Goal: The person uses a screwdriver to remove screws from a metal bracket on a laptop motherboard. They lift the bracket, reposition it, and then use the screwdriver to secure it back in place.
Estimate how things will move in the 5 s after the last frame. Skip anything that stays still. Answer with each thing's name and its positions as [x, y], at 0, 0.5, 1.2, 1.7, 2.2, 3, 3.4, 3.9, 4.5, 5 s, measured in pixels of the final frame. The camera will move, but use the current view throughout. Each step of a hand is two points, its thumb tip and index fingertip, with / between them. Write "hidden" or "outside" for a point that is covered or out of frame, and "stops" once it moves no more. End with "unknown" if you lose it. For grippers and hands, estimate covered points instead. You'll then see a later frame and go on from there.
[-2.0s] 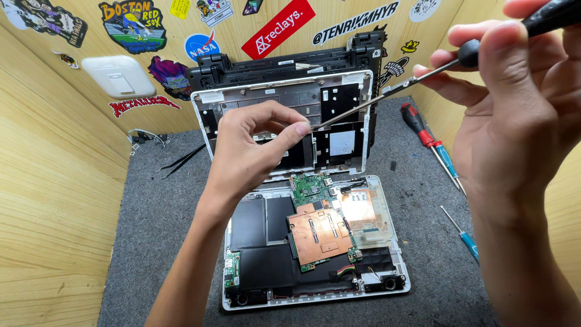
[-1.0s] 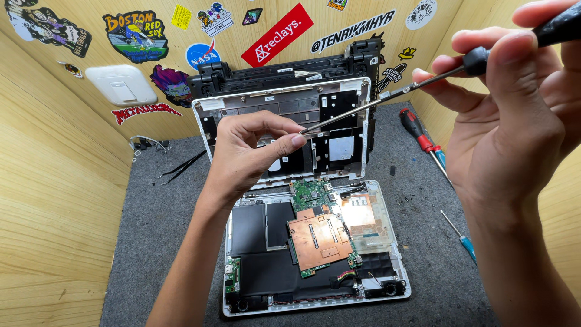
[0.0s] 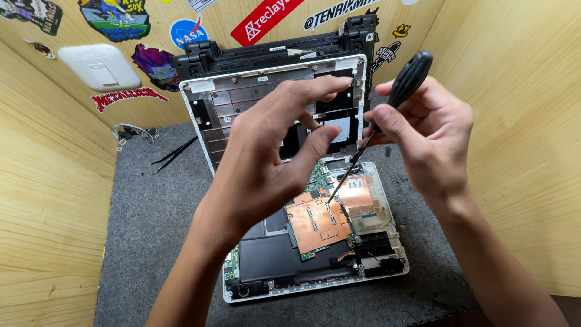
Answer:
long black-handled screwdriver: [381, 118] [374, 125] [365, 138] [358, 151] [348, 144] [356, 147] [358, 147] [356, 144] [349, 150] [345, 156]
left hand: [336, 132]/[346, 83] [345, 146]/[364, 107] [358, 139]/[383, 90] [388, 101]/[398, 104] [372, 95]/[367, 77] [385, 101]/[378, 103] [384, 100]/[378, 102] [380, 101]/[373, 95] [372, 104]/[360, 84] [371, 108]/[343, 66]
right hand: [375, 107]/[380, 92] [370, 118]/[374, 107] [370, 150]/[350, 122] [346, 146]/[338, 139] [336, 160]/[339, 147] [354, 158]/[341, 148] [362, 158]/[345, 144] [343, 156]/[346, 144] [353, 160]/[339, 140] [354, 160]/[344, 141]

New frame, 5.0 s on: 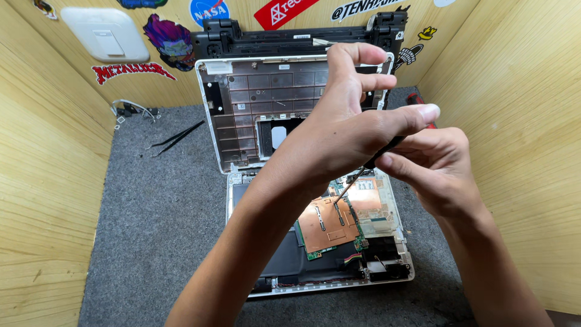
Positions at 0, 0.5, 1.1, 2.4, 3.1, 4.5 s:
long black-handled screwdriver: [377, 158] [383, 164] [434, 134] [372, 161] [391, 180] [391, 198]
left hand: [429, 110]/[386, 63] [443, 116]/[410, 132] [390, 146]/[402, 133] [331, 179]/[335, 177] [283, 153]/[294, 158] [269, 146]/[283, 163]
right hand: [382, 163]/[371, 142] [378, 159]/[371, 138] [412, 135]/[420, 129] [357, 156]/[352, 159] [390, 174]/[390, 175] [401, 204]/[400, 196]

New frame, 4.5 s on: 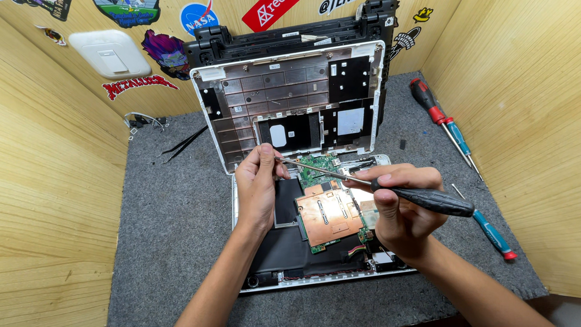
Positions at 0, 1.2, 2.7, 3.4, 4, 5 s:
long black-handled screwdriver: [379, 186] [409, 167] [400, 165] [366, 170] [313, 172] [320, 165]
green motherboard with copper plate: [327, 207] [327, 207] [327, 207] [313, 217] [311, 213] [316, 213]
left hand: [265, 144]/[281, 160] [280, 154]/[294, 151] [304, 173]/[316, 174] [332, 201]/[329, 206] [315, 214]/[315, 211] [315, 216]/[315, 215]
right hand: [389, 191]/[390, 183] [428, 159]/[417, 156] [409, 145]/[398, 143] [345, 165]/[358, 165] [308, 181]/[281, 152] [295, 185]/[309, 155]

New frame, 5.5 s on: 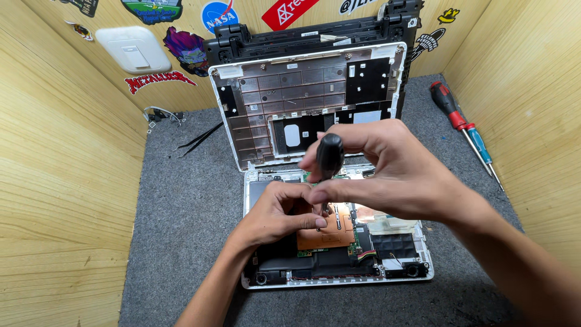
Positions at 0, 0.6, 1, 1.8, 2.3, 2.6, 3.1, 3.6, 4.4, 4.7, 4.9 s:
long black-handled screwdriver: [327, 174] [333, 170] [328, 173] [325, 190] [335, 196] [331, 176] [317, 176] [324, 175] [331, 175] [334, 161] [334, 162]
left hand: [326, 223]/[319, 219] [326, 220]/[329, 217] [326, 227]/[330, 220] [327, 231]/[337, 228] [328, 229]/[332, 228] [328, 226]/[334, 215] [328, 227]/[331, 222] [328, 228]/[331, 222] [327, 229]/[325, 221] [326, 216]/[325, 198] [322, 204]/[321, 194]
right hand: [308, 198]/[307, 174] [324, 184]/[298, 141] [311, 188]/[333, 172] [324, 208]/[321, 192] [330, 211]/[322, 203] [317, 194]/[332, 184] [303, 194]/[334, 190] [311, 188]/[343, 179] [308, 196]/[334, 186] [307, 173]/[328, 165] [307, 168]/[328, 164]

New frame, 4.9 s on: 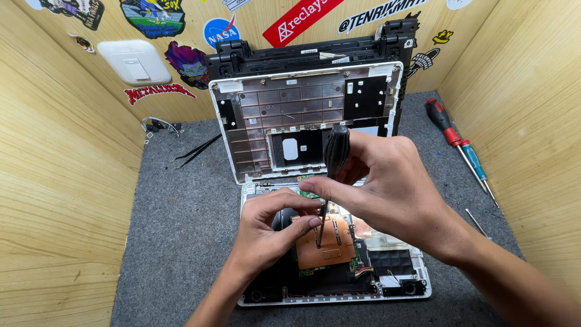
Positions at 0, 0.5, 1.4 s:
long black-handled screwdriver: [331, 177] [321, 195] [406, 130]
left hand: [319, 219]/[318, 208] [313, 218]/[310, 212] [288, 187]/[298, 199]
right hand: [305, 182]/[325, 179] [292, 202]/[331, 200] [373, 127]/[384, 128]

